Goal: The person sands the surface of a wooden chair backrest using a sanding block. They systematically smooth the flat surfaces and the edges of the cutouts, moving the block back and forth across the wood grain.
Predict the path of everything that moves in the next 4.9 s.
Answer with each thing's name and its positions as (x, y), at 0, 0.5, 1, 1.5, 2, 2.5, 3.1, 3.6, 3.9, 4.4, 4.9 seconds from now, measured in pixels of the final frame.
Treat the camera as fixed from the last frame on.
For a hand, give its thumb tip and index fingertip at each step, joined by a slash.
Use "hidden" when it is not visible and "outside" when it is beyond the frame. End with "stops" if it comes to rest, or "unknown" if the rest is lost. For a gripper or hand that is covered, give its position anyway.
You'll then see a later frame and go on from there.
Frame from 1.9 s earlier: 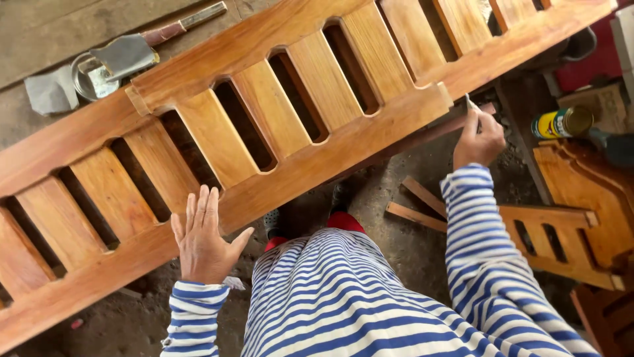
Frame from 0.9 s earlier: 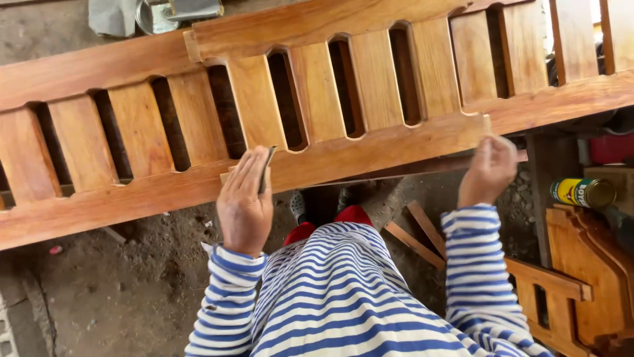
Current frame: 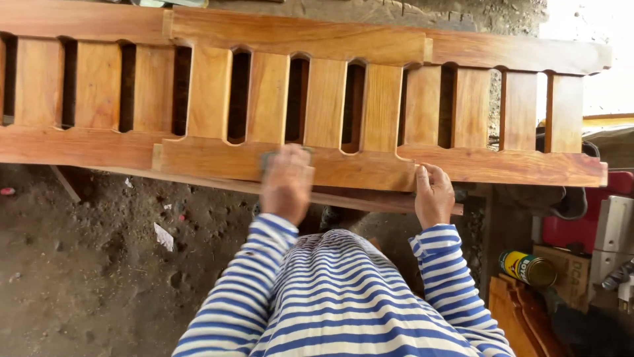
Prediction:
grey folded sandpaper pad: (282, 159) (229, 163) (314, 170) (310, 175) (188, 159) (186, 157) (349, 176) (318, 172) (317, 169) (307, 173) (321, 160)
left hand: (310, 168)/(304, 152) (250, 167)/(243, 151) (334, 185)/(335, 167) (334, 190)/(336, 170) (210, 158)/(199, 140) (211, 160)/(200, 141) (370, 196)/(376, 182) (343, 193)/(343, 173) (328, 190)/(340, 173) (328, 194)/(333, 175) (338, 178)/(345, 165)
right hand: (420, 169)/(423, 166) (421, 177)/(425, 169) (410, 155)/(413, 144) (412, 156)/(407, 158) (412, 159)/(405, 158) (416, 162)/(406, 161) (418, 158)/(411, 157) (417, 158)/(410, 157) (424, 164)/(414, 158) (438, 188)/(438, 179) (433, 187)/(433, 178)

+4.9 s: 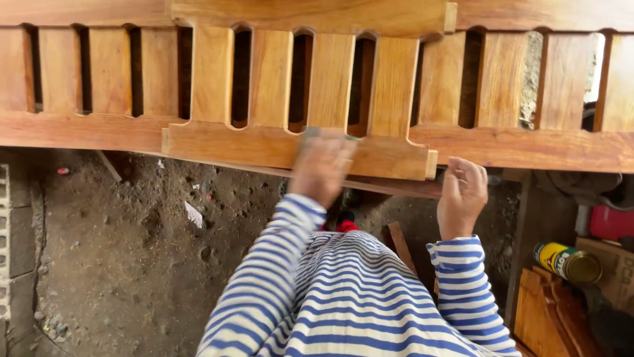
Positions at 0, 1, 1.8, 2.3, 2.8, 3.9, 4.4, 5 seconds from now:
small slatted wooden chair backrest: (300, 81) (295, 76) (301, 112) (308, 112) (319, 116) stops
grey folded sandpaper pad: (327, 141) (157, 208) (120, 147) (210, 144) (218, 106) (233, 92) (231, 111) (230, 131)
left hand: (345, 160)/(353, 147) (151, 212)/(151, 206) (121, 153)/(122, 141) (234, 162)/(233, 141) (240, 119)/(241, 101) (261, 111)/(262, 94) (249, 126)/(258, 115) (248, 149)/(258, 135)
right hand: (451, 171)/(451, 161) (278, 169)/(263, 121) (284, 199)/(273, 156) (294, 202)/(286, 159) (330, 98)/(347, 69) (322, 90)/(346, 61) stops

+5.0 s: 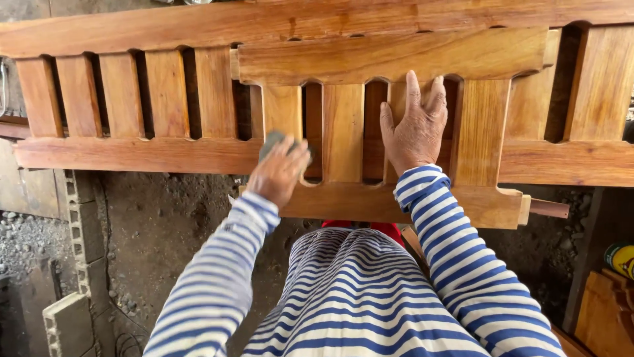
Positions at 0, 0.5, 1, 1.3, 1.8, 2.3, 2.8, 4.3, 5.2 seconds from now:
grey folded sandpaper pad: (282, 149) (282, 195) (262, 149) (269, 117) (283, 95) (281, 139) (286, 196) (322, 186) (342, 134)
left hand: (301, 165)/(311, 152) (298, 211)/(304, 199) (285, 156)/(279, 137) (294, 129)/(286, 104) (305, 109)/(303, 87) (301, 153)/(306, 134) (306, 211)/(307, 191) (346, 198)/(346, 181) (359, 149)/(367, 132)
right hand: (384, 106)/(410, 74) (382, 105)/(409, 73) (384, 100)/(409, 68) (386, 98)/(411, 70) (387, 98)/(411, 70) (388, 97)/(411, 71) (389, 99)/(412, 72) (404, 125)/(413, 91) (412, 123)/(415, 93)

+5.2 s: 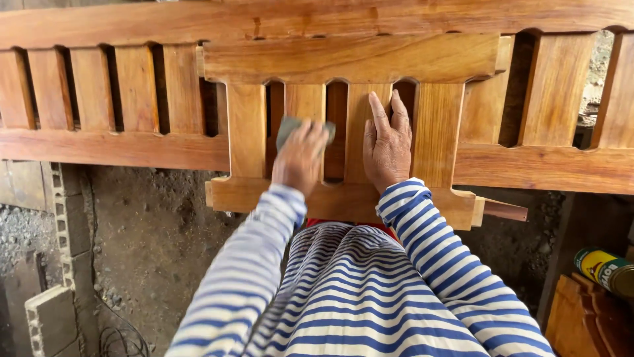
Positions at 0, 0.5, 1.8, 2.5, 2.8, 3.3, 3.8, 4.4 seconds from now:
small slatted wooden chair backrest: (336, 129) (338, 130) (338, 130) (336, 134) (336, 133) (337, 131) (343, 126) (348, 124)
grey folded sandpaper pad: (303, 132) (299, 177) (305, 167) (291, 175) (291, 92) (330, 185) (367, 110) (372, 95)
left hand: (320, 148)/(327, 131) (318, 190)/(322, 175) (321, 184)/(331, 166) (311, 185)/(312, 167) (302, 108)/(301, 86) (347, 200)/(349, 184) (380, 135)/(394, 115) (376, 117)/(394, 99)
right hand: (370, 123)/(372, 94) (371, 124)/(372, 95) (373, 123)/(372, 96) (372, 123)/(371, 96) (377, 119)/(373, 96) (417, 161)/(407, 141) (430, 194)/(437, 173) (427, 190)/(432, 169)

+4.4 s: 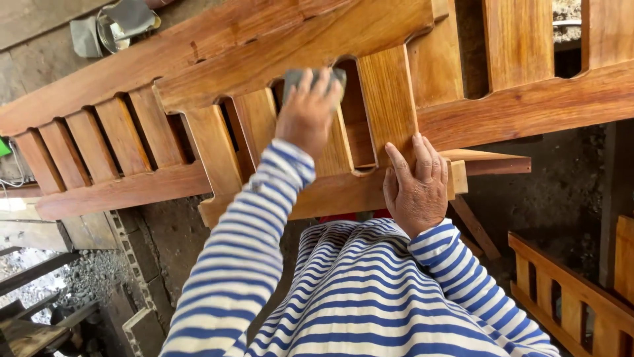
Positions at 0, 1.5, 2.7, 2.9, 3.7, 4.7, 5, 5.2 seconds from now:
small slatted wooden chair backrest: (297, 121) (288, 129) (296, 124) (293, 129) (290, 132) (286, 134) (292, 132) (296, 133)
grey folded sandpaper pad: (313, 84) (342, 189) (382, 149) (381, 99) (366, 64) (376, 138) (368, 140) (377, 155)
left hand: (325, 105)/(337, 82) (365, 211)/(370, 195) (230, 146)/(202, 130) (233, 148)/(202, 132) (234, 146)/(201, 129) (233, 142)/(204, 127) (237, 142)/(205, 128) (240, 149)/(212, 134)
right hand: (391, 168)/(389, 145) (388, 168)/(384, 147) (378, 172)/(368, 141) (374, 120)/(374, 92) (368, 84)/(361, 67) (378, 160)/(370, 155) (372, 152)/(362, 143) (377, 175)/(374, 168)

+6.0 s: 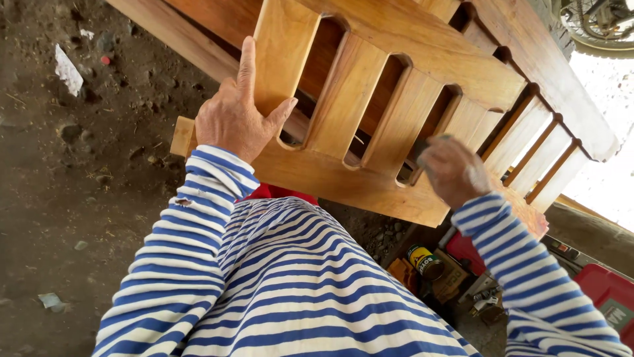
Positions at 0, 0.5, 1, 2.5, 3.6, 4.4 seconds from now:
small slatted wooden chair backrest: (376, 109) (372, 112) (377, 110) (381, 93) (411, 107) (403, 105)
grey folded sandpaper pad: (430, 154) (417, 162) (486, 124) (411, 138) (437, 169) (454, 131)
left hand: (294, 100)/(245, 41) (294, 101)/(245, 41) (295, 95)/(246, 34) (403, 137)/(427, 131) (429, 179)/(446, 162) (463, 139)/(454, 118)
right hand: (422, 157)/(423, 164) (417, 165)/(415, 174) (482, 122)/(477, 132) (446, 212)/(438, 207) (447, 221)/(435, 227) (462, 223)/(452, 222)

